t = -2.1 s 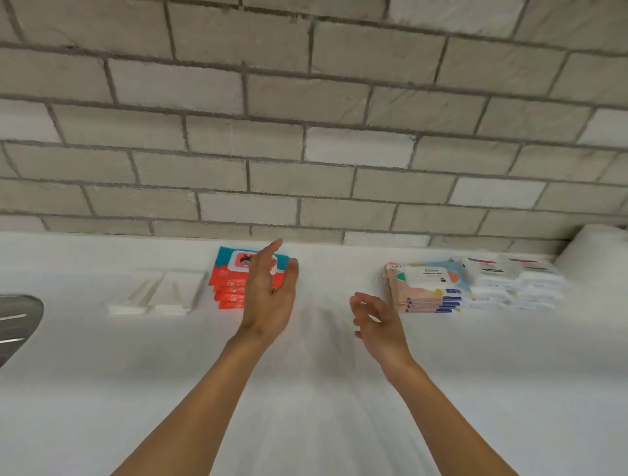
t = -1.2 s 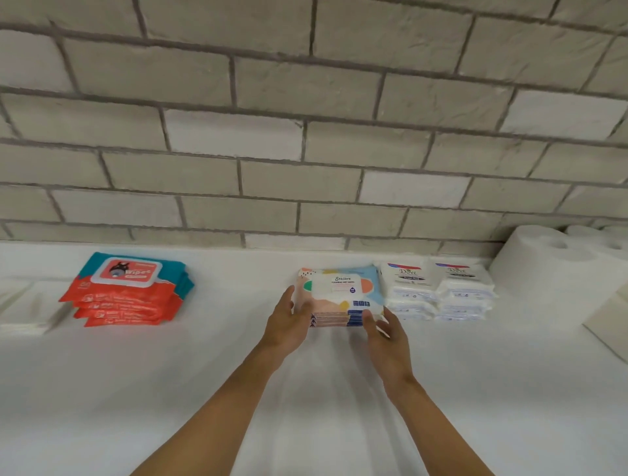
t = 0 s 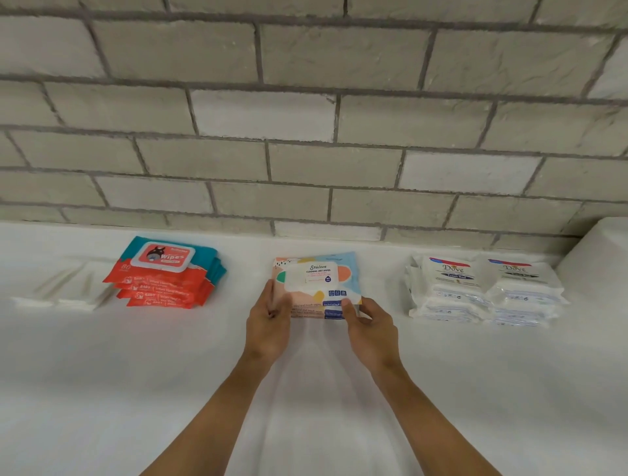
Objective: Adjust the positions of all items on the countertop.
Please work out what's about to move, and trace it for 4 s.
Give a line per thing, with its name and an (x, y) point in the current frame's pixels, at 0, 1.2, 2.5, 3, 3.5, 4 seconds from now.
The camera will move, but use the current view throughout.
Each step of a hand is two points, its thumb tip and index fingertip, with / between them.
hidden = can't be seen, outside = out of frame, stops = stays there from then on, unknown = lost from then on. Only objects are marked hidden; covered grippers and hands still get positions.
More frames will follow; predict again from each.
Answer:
stack of pastel wet wipe packs: (316, 285) (268, 282) stops
left hand: (288, 293)/(281, 278) (239, 294)/(233, 269) (342, 340)/(351, 334) (443, 287)/(416, 274) (447, 272)/(432, 269) (431, 271)/(427, 263)
right hand: (347, 298)/(347, 303) (297, 293)/(306, 293) (438, 392)/(445, 377) (500, 324)/(492, 331) (488, 302)/(477, 310) (473, 299)/(463, 307)

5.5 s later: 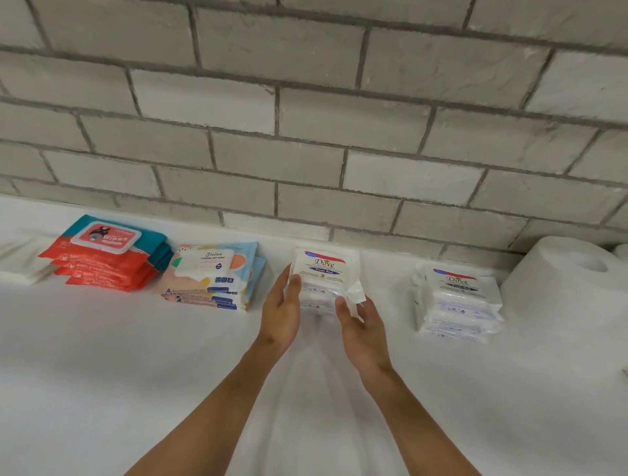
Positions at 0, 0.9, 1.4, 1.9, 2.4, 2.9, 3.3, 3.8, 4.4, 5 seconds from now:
stack of white Dove wipe packs: (457, 302) (457, 302) (457, 302) (459, 300) (442, 299) (415, 294) (411, 294) (398, 293) (383, 290) (382, 291)
left hand: (297, 276)/(303, 264) (291, 282)/(282, 255) (410, 311)/(406, 283) (450, 300)/(430, 275) (424, 298)/(411, 276) (401, 280)/(384, 260) (298, 252)/(286, 235) (306, 262)/(303, 261) (311, 263)/(313, 263) (327, 275)/(310, 245)
right hand: (337, 297)/(347, 285) (367, 340)/(361, 330) (476, 358)/(478, 348) (474, 332)/(492, 307) (467, 310)/(466, 296) (430, 302)/(434, 289) (427, 300)/(457, 280) (406, 303)/(418, 282) (389, 302)/(401, 282) (428, 327)/(442, 302)

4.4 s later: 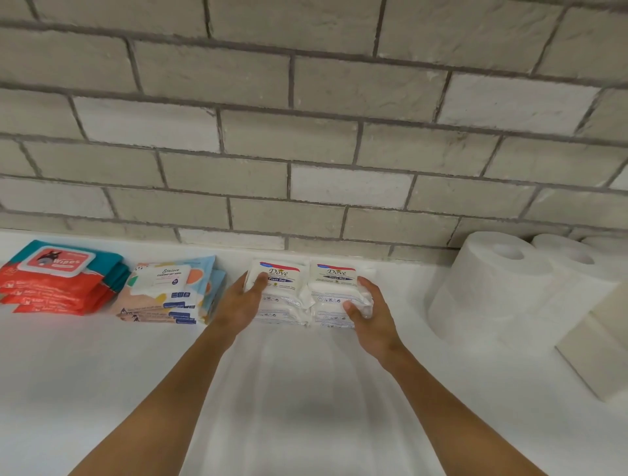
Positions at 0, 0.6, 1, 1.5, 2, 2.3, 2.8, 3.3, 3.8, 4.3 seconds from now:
stack of white toilet paper rolls: (485, 288) (485, 288) (485, 288) (485, 288) (485, 288) (489, 283) (464, 282) (448, 282) (457, 285) (457, 285)
left hand: (265, 272)/(268, 272) (275, 281)/(259, 254) (393, 340)/(380, 303) (487, 317)/(466, 291) (502, 299)/(455, 275) (510, 297)/(468, 272) (479, 293)/(432, 269) (435, 296)/(415, 273) (498, 330)/(508, 337) (568, 295)/(528, 267)
right hand: (342, 303)/(354, 284) (373, 322)/(386, 298) (467, 367)/(463, 353) (552, 341)/(553, 325) (521, 322)/(533, 300) (511, 310)/(528, 285) (479, 313)/(492, 288) (460, 315)/(472, 289) (549, 331)/(570, 311) (563, 307)/(602, 291)

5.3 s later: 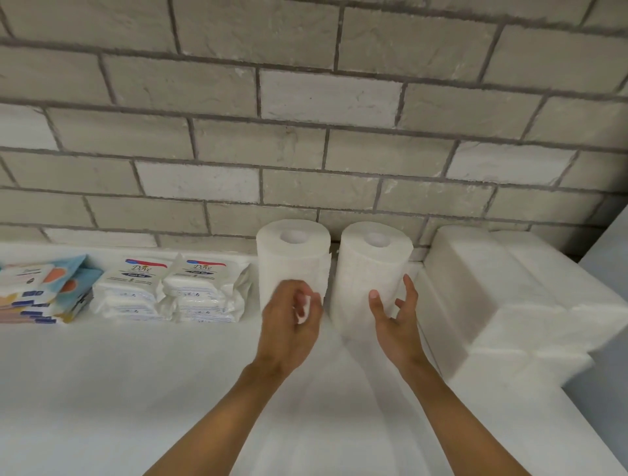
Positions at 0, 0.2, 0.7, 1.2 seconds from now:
left hand: (315, 295)/(311, 294) (279, 279)/(263, 260) (286, 280)/(274, 268) (286, 280)/(273, 271)

